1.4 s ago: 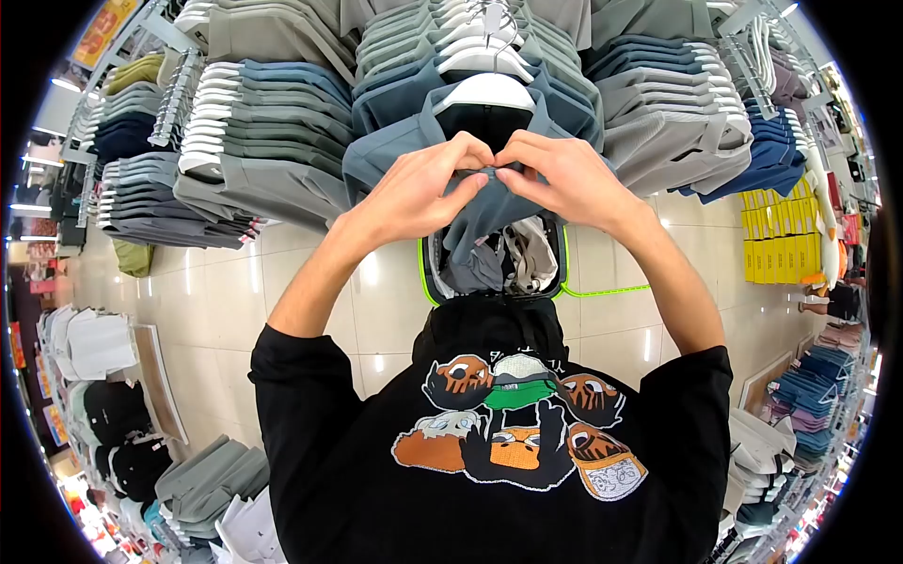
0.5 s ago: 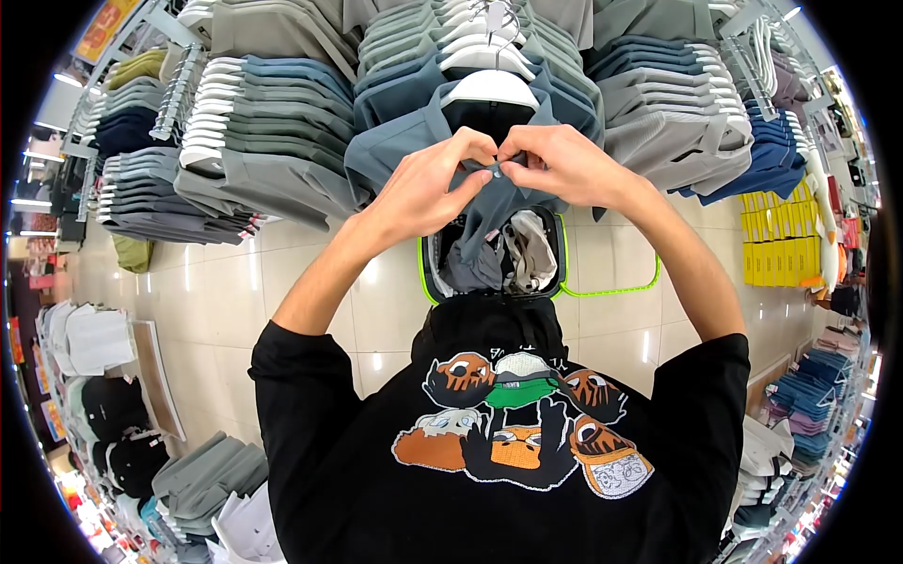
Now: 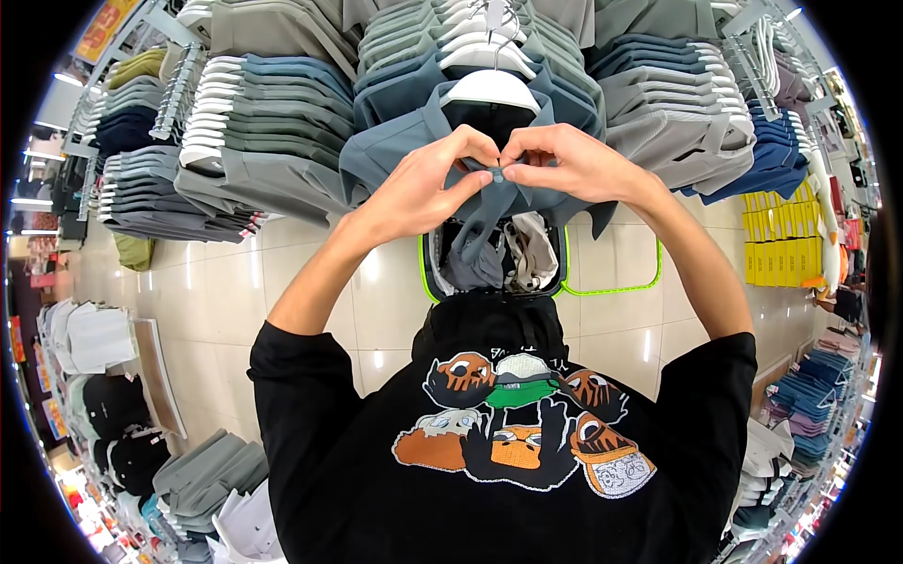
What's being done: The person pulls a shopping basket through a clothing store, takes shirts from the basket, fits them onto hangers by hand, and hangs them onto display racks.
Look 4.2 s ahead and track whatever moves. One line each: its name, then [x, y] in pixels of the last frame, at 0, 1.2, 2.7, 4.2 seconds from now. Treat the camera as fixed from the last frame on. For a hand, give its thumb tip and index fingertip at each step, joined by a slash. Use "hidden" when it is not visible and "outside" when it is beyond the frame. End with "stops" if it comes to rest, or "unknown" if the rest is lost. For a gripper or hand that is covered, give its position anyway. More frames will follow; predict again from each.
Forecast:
slate blue polo shirt: [487, 189] [486, 188] [492, 160] [469, 140]
left hand: [489, 179]/[491, 154] [484, 178]/[489, 160] [448, 135]/[448, 94] [480, 169]/[451, 145]
right hand: [513, 177]/[509, 168] [507, 189]/[509, 167] [586, 135]/[598, 106] [480, 150]/[483, 139]

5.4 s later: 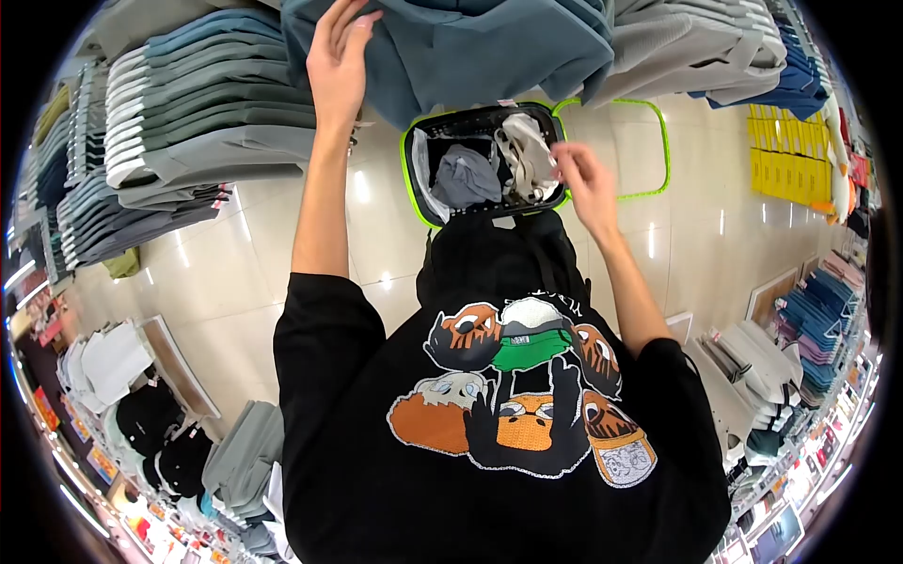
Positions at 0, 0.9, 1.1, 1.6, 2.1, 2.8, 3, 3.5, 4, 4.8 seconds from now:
slate blue polo shirt: [466, 54] [447, 62] stops
black shopping basket with green handle: [484, 164] [484, 164] [484, 164] [484, 164] [484, 164] [509, 179] [514, 179] [526, 177] [549, 194] [624, 205]
left hand: [364, 18]/outside [514, 251]/[515, 251] [546, 267]/[549, 269] [557, 267]/[558, 270] [572, 274]/[572, 276] [627, 270]/[615, 248] [653, 257]/[627, 219] [687, 218]/[673, 236] [696, 265]/[677, 280] [750, 247]/[740, 262]
right hand: [563, 157]/[554, 152] [570, 241]/[562, 238] [582, 235]/[575, 232] [587, 208]/[586, 195] [598, 229]/[595, 224] [637, 242]/[635, 232] [633, 249]/[629, 241] [673, 163]/[669, 158] [707, 240]/[700, 224] [747, 212]/[742, 201]

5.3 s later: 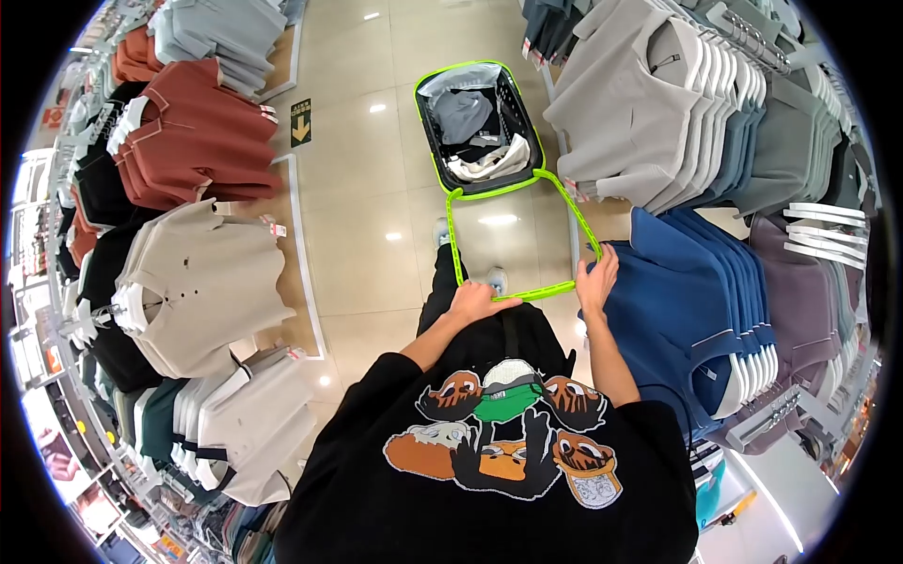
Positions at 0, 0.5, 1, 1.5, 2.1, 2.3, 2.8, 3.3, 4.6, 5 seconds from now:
black shopping basket with green handle: [480, 128] [473, 107] [440, 49] [428, 8] outside outside outside outside outside outside
left hand: [518, 307]/[489, 305] [501, 267]/[472, 267] [437, 148]/[414, 154] [405, 75]/[390, 80] outside outside outside outside outside outside
right hand: [584, 257]/[604, 245] [584, 213]/[577, 220] [522, 139]/[523, 148] [482, 62]/[483, 72] outside outside outside outside outside outside

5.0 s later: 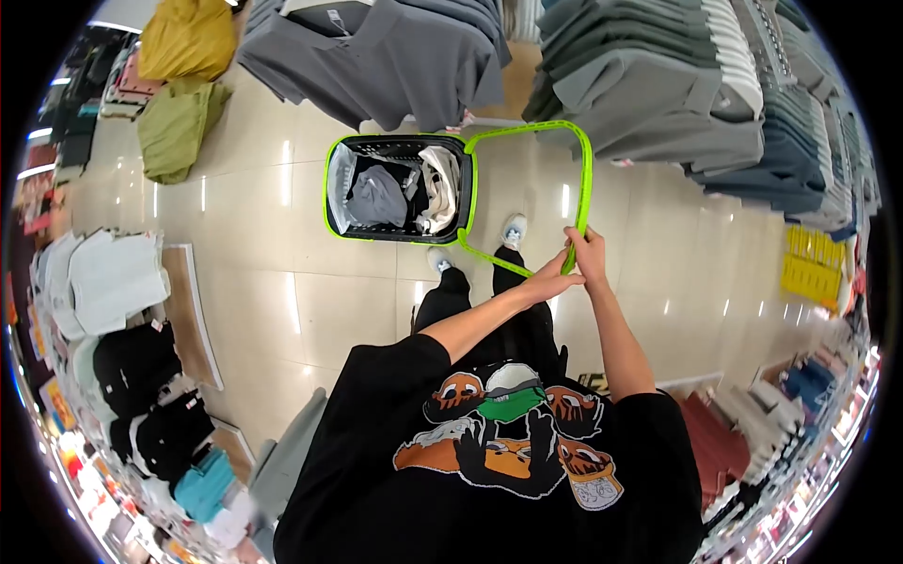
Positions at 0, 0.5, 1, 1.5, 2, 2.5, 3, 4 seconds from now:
gray polo shirt: [375, 196] [375, 196] [375, 196] [375, 196] [375, 196] [381, 204] [374, 215] [357, 137]
left hand: [585, 280]/[575, 246] [558, 298]/[558, 277] [463, 276]/[468, 273] [392, 278]/[397, 280] [312, 268]/[321, 270] [327, 276]/[335, 277] [312, 267]/[321, 268] [257, 118]/[291, 107]
right hand: [567, 230]/[568, 239] [582, 254]/[601, 255] [554, 252]/[566, 243] [451, 259]/[448, 257] [374, 235]/[376, 235] [361, 197]/[373, 173] [357, 218]/[368, 208] [356, 243]/[367, 226]

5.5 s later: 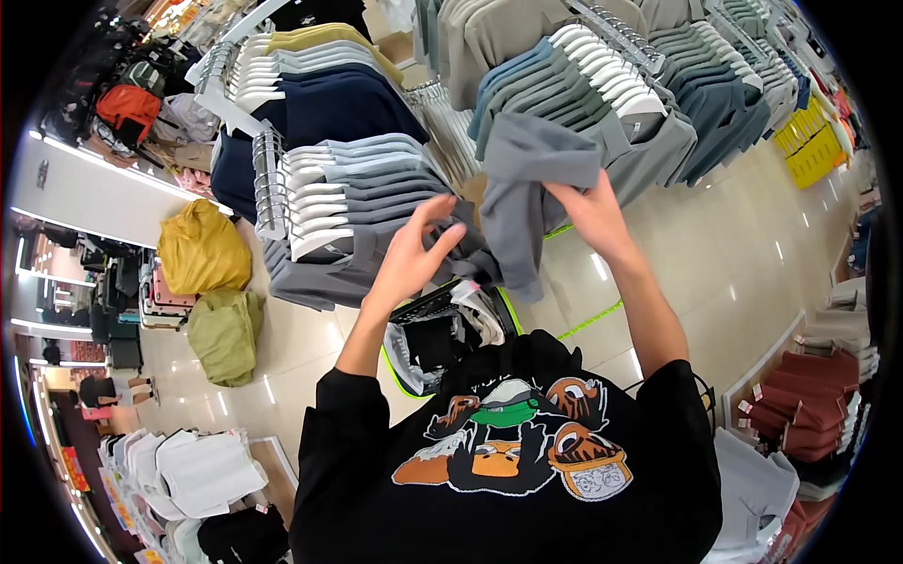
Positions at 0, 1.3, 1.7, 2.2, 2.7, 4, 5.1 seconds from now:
gray polo shirt: [525, 190] [469, 210] [465, 217] [472, 251] [469, 249] [448, 242] [396, 270]
white plastic hanger: hidden hidden hidden hidden hidden [471, 135] [547, 225]
left hand: [460, 227]/[449, 200] [395, 177]/[388, 181] [387, 198]/[392, 183] [394, 244]/[401, 235] [414, 265]/[419, 261] [415, 250]/[416, 247] [355, 230]/[348, 231]
right hand: [542, 176]/[533, 164] [523, 144]/[523, 148] [521, 125]/[550, 142] [542, 228]/[535, 225] [496, 191]/[490, 196] [510, 188]/[510, 204] [576, 260]/[588, 277]

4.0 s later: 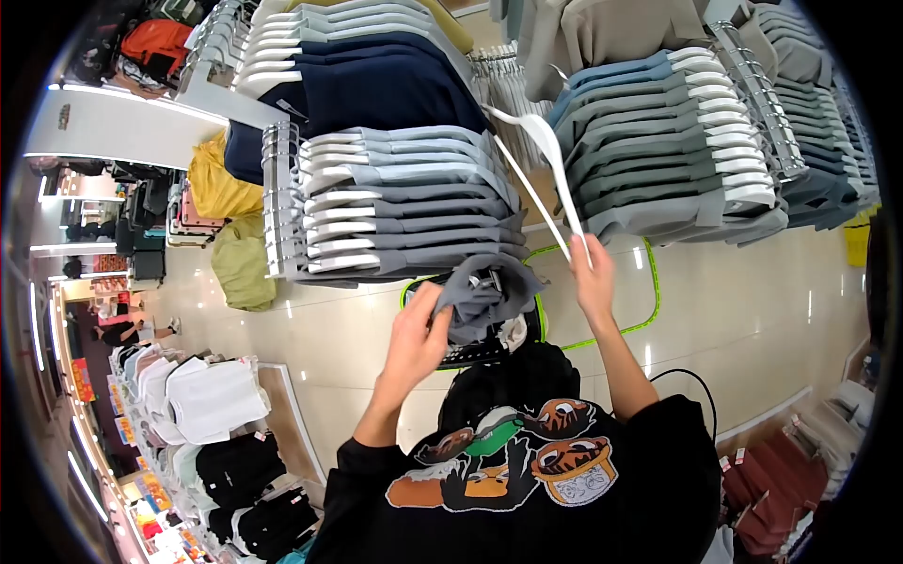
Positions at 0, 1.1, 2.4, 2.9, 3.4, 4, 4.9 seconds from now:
gray polo shirt: [487, 293] [421, 323] [432, 373] [431, 330] [469, 340] [461, 333] [461, 344]
white plastic hanger: [545, 155] [602, 293] [469, 364] [403, 328] [443, 320] [451, 322] [472, 277]
left hand: [447, 307]/[449, 302] [379, 279]/[372, 269] [418, 356]/[421, 332] [343, 342]/[344, 304] [399, 344]/[396, 306] [402, 340]/[405, 308] [375, 342]/[373, 325]
right hand: [574, 239]/[569, 254] [618, 343]/[623, 357] [557, 311]/[544, 298] [550, 297]/[539, 290] [484, 377]/[498, 335] [539, 339]/[546, 316] [570, 299]/[579, 296]

